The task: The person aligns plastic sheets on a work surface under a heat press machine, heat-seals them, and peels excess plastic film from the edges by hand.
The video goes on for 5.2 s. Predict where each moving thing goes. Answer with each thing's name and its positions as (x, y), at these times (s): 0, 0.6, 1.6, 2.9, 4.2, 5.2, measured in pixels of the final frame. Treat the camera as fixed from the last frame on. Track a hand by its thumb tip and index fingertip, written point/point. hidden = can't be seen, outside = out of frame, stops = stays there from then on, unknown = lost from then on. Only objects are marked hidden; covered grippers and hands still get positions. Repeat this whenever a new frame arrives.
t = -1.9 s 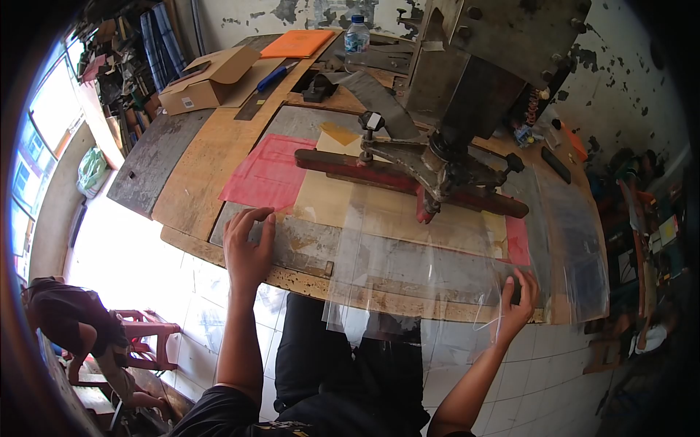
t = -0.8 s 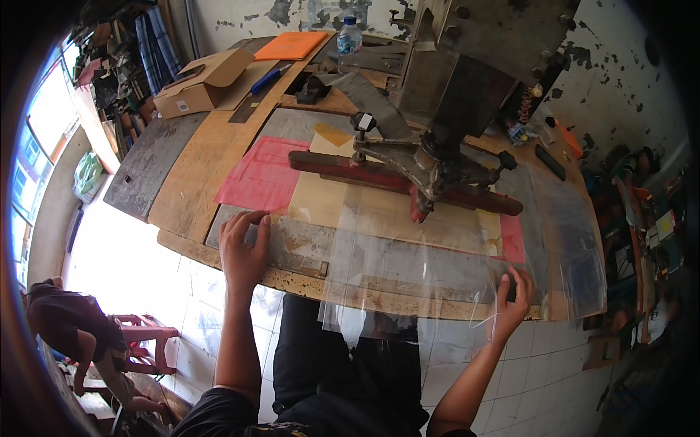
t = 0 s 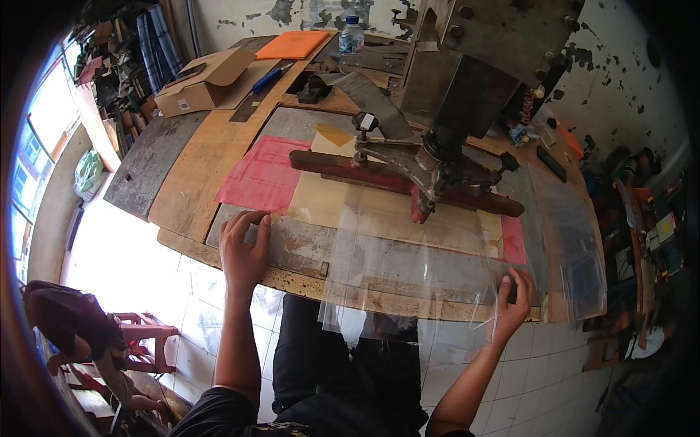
clear plastic sheet: (410, 273) (410, 273) (412, 261) (412, 293) (404, 295) (434, 292)
left hand: (265, 219)/(264, 216) (266, 219)/(264, 216) (278, 224)/(275, 219) (338, 252)/(323, 216) (342, 265)/(329, 220) (380, 257)/(369, 214)

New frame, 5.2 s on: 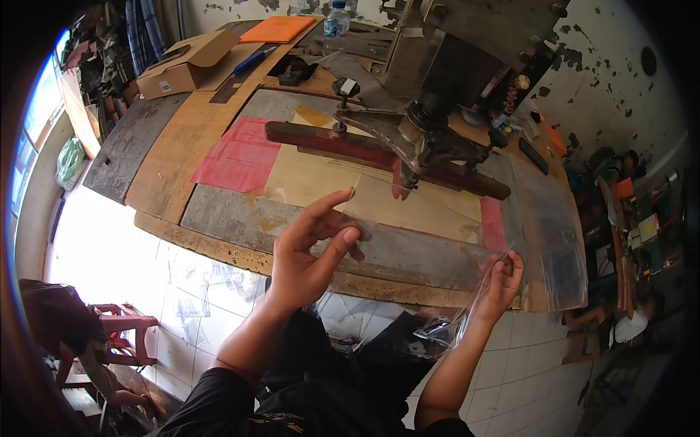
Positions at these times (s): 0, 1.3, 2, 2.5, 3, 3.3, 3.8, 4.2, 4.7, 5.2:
clear plastic sheet: (413, 273) (383, 272) (390, 251) (391, 255) (392, 255) (392, 255) (388, 258) stops
left hand: (356, 233)/(346, 189) (319, 205)/(319, 182) (323, 188)/(322, 175) (328, 191)/(326, 176) (328, 191)/(325, 178) (328, 191)/(326, 178) (325, 192)/(326, 179) (325, 192)/(325, 178) (324, 193)/(325, 178) (316, 211)/(317, 197)
right hand: (500, 263)/(510, 252) (461, 223)/(463, 214) (465, 208)/(463, 201) (461, 207)/(459, 199) (461, 207)/(460, 200) (461, 206)/(459, 200) (460, 206)/(459, 200) (460, 207)/(459, 200) (460, 206)/(460, 199) (469, 230)/(466, 224)

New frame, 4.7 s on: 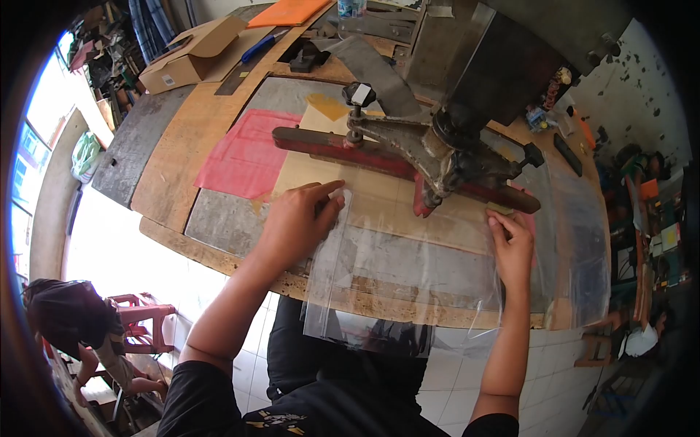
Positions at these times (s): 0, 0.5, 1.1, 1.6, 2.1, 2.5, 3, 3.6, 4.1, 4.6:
clear plastic sheet: (407, 277) (405, 275) (405, 279) (404, 278) (405, 277) (410, 279) (414, 280) (411, 281) (397, 303) (406, 306)
left hand: (338, 203)/(340, 185) (327, 226)/(329, 209) (303, 249)/(304, 244) (301, 248)/(302, 243) (301, 248)/(302, 244) (299, 247)/(302, 242) (298, 248)/(301, 245) (296, 250)/(298, 246) (302, 253)/(299, 242) (338, 252)/(331, 213)
right hand: (492, 219)/(492, 208) (500, 249)/(497, 241) (512, 277)/(505, 275) (513, 276)/(505, 274) (513, 277)/(506, 276) (559, 371)/(562, 329) (462, 433)/(467, 393) (510, 282)/(504, 270) (502, 274)/(514, 243) (496, 321)/(520, 281)

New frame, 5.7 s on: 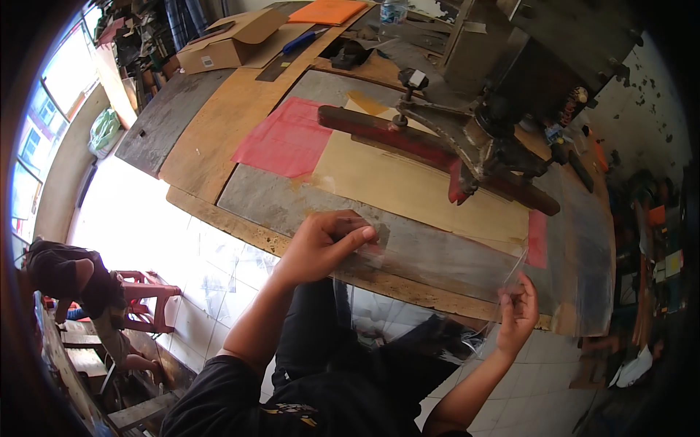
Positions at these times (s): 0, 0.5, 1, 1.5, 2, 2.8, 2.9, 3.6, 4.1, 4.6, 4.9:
clear plastic sheet: (424, 290) (423, 289) (423, 287) (425, 290) (438, 384) (461, 357) (449, 339) (409, 277) (432, 257) (434, 248) (435, 246)
left hand: (372, 236)/(370, 237) (367, 234)/(363, 233) (366, 232)/(361, 233) (365, 229)/(348, 238) (418, 353)/(412, 357) (373, 310)/(373, 236) (373, 284)/(380, 252) (371, 173)/(366, 170) (381, 215)/(389, 182) (382, 205)/(396, 171) (382, 202)/(394, 168)
right hand: (505, 295)/(519, 273) (503, 295)/(517, 272) (503, 294)/(517, 272) (508, 293)/(520, 273) (352, 417)/(431, 372) (587, 357)/(586, 339) (568, 319)/(564, 306) (493, 232)/(496, 223) (497, 226)/(499, 215) (500, 222)/(503, 210) (501, 221)/(504, 209)

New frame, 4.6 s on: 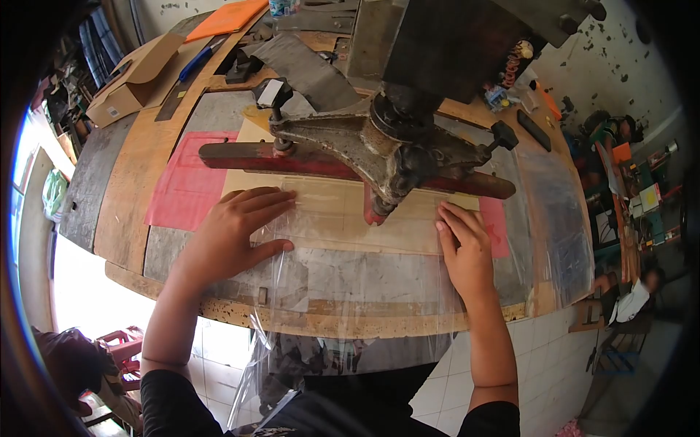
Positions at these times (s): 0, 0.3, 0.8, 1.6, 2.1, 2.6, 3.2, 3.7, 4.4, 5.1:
clear plastic sheet: (361, 279) (362, 276) (357, 276) (347, 278) (351, 282) (352, 281) (348, 282) (345, 284) (346, 295) (353, 295)
left hand: (288, 246)/(295, 202) (289, 241)/(293, 199) (285, 237)/(291, 196) (284, 237)/(293, 199) (313, 276)/(312, 206) (336, 269)/(345, 201) unknown

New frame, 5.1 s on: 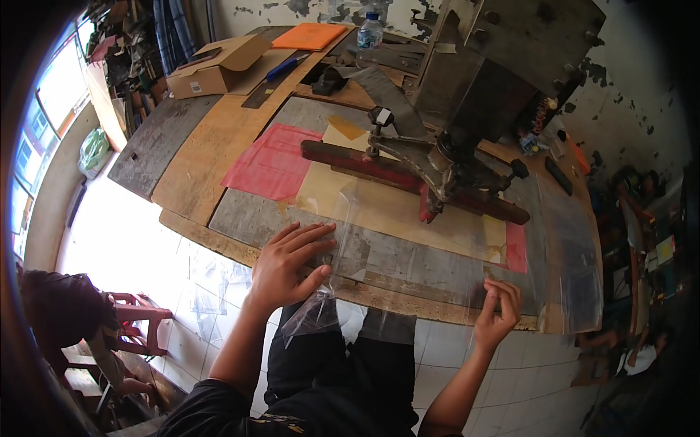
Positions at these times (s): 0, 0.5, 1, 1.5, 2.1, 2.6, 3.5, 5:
clear plastic sheet: (405, 268) (405, 268) (404, 267) (404, 268) (403, 268) (403, 268) (404, 270) (402, 295)
right hand: (492, 287)/(486, 286) (495, 288)/(488, 289) (495, 287)/(488, 289) (495, 287)/(488, 289) (494, 286)/(487, 289) (495, 286)/(489, 288) (496, 281)/(497, 278) (485, 270)/(487, 269)

